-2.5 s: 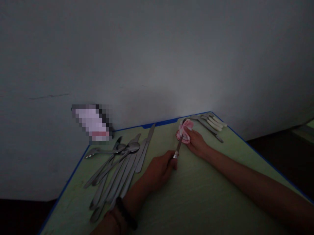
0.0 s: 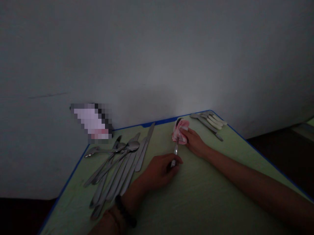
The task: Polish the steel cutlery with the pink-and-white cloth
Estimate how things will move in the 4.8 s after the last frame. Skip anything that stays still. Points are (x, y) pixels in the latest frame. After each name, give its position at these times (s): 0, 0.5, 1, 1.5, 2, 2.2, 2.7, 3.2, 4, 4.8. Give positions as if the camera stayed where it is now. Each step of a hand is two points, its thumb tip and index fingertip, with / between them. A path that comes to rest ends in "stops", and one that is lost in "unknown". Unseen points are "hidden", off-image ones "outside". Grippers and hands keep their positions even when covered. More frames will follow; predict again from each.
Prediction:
left hand: (178, 168)/(181, 165) (179, 173)/(171, 179) (178, 172)/(168, 180) (179, 171)/(169, 179) (179, 171)/(169, 179) (178, 171)/(172, 177) (179, 170)/(170, 178) (179, 170)/(171, 177) (179, 168)/(170, 176) (179, 170)/(169, 179)
right hand: (181, 129)/(177, 131) (186, 124)/(181, 125) (181, 130)/(176, 131) (180, 130)/(176, 131) (180, 130)/(176, 131) (180, 131)/(176, 132) (179, 130)/(175, 132) (179, 131)/(175, 132) (183, 126)/(175, 131) (180, 130)/(175, 131)

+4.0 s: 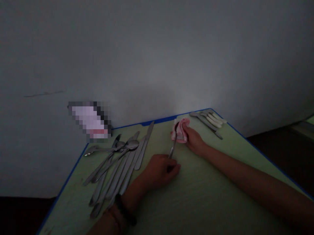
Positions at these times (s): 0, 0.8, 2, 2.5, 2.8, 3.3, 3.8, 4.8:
steel spoon: (173, 146) (174, 146) (173, 146) (176, 143) (186, 144) (182, 146) (181, 144) (178, 139)
left hand: (178, 167)/(169, 175) (178, 168)/(169, 177) (179, 168)/(170, 176) (178, 162)/(178, 156) (168, 149)/(168, 142) (185, 171)/(190, 163) (180, 167)/(184, 159) (178, 162)/(182, 159)
right hand: (182, 124)/(175, 129) (179, 128)/(175, 129) (179, 129)/(174, 130) (183, 124)/(178, 126) (185, 122)/(181, 125) (181, 127)/(178, 127) (186, 121)/(182, 124) (181, 125)/(177, 129)

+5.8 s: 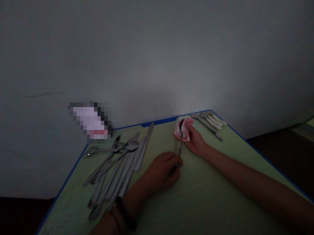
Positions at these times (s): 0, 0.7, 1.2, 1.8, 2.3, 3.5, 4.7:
steel spoon: (181, 144) (179, 146) (179, 146) (179, 144) (177, 138) (180, 141) (179, 151)
left hand: (176, 170)/(182, 168) (176, 170)/(180, 170) (175, 171)/(178, 172) (174, 171)/(178, 170) (174, 160)/(174, 162) (178, 171)/(189, 161) (183, 183)/(192, 193)
right hand: (184, 123)/(181, 123) (183, 132)/(180, 128) (182, 132)/(181, 128) (185, 125)/(183, 124) (191, 120)/(185, 121) stops

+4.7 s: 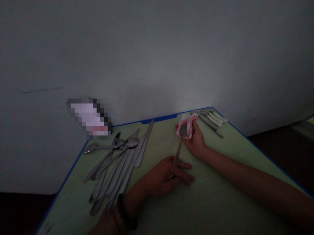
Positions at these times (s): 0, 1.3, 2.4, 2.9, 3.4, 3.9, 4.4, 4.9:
steel spoon: (179, 148) (177, 147) (176, 138) (177, 141) (174, 134) (175, 137) (178, 139) (178, 140)
pink-and-white cloth: (187, 127) (182, 129) (185, 127) (186, 126) (183, 127) (181, 127) stops
left hand: (183, 180)/(192, 189) (182, 177)/(190, 191) (172, 150)/(174, 145) (177, 153)/(176, 160) (170, 147)/(171, 142) (174, 152)/(175, 139) (177, 160)/(179, 142) (177, 162)/(179, 140)
right hand: (193, 119)/(185, 121) (185, 121)/(178, 125) (186, 120)/(180, 126) (188, 119)/(181, 126) (186, 124)/(182, 121) (184, 123)/(180, 121) (189, 119)/(182, 121) (183, 126)/(180, 125)

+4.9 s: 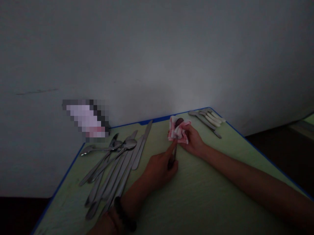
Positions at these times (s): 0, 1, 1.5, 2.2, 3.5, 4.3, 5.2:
right hand: (181, 127)/(178, 125) (191, 119)/(178, 124) (184, 124)/(179, 124) (185, 123)/(178, 123) (179, 125)/(177, 128) stops

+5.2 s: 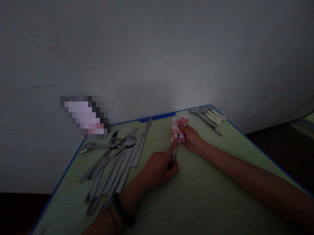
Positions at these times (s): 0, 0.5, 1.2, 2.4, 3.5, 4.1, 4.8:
left hand: (175, 165)/(178, 140) (175, 165)/(178, 141) (175, 165)/(178, 140) (175, 165)/(178, 141) (175, 165)/(178, 142) (175, 165)/(178, 140) (174, 157)/(175, 141)
right hand: (178, 123)/(177, 125) (178, 123)/(177, 125) (178, 123)/(177, 125) (178, 122)/(176, 125) (180, 132)/(178, 127) (180, 120)/(177, 125) (182, 119)/(179, 121)

